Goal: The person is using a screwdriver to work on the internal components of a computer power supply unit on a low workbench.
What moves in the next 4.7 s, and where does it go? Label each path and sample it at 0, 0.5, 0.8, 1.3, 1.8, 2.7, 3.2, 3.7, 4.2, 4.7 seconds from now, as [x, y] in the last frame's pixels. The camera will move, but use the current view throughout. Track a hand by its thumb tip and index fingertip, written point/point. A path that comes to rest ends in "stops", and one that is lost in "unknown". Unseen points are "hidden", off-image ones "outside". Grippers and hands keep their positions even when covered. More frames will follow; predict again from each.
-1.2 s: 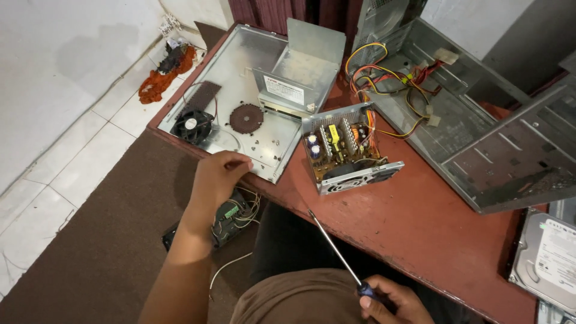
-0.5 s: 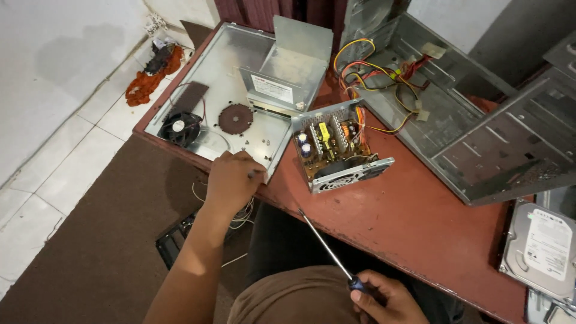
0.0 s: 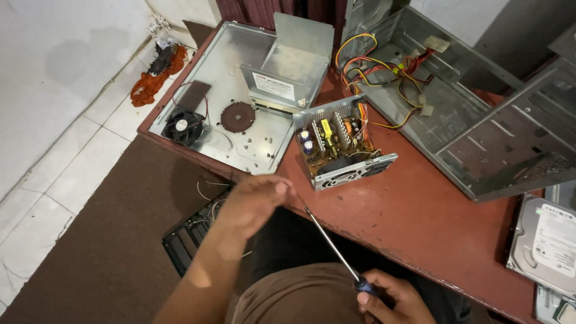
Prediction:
small metal screw: hidden [306, 212] [309, 215] [315, 209] [313, 208] [323, 190] hidden hidden hidden hidden
left hand: [286, 190]/[291, 186] [302, 207]/[308, 206] [304, 207]/[309, 209] [312, 203]/[319, 204] [311, 203]/[315, 206] [321, 189]/[312, 190] [323, 192]/[313, 194] [319, 192]/[311, 191] [297, 206]/[297, 207] [248, 167]/[248, 159]
right hand: [357, 292]/[360, 298] [360, 299]/[360, 297] [360, 301]/[353, 300] [357, 291]/[353, 299] [356, 287]/[351, 288] [359, 279]/[356, 287] [358, 279]/[357, 287] [361, 280]/[359, 289] [355, 291]/[354, 297] [356, 288]/[353, 294]

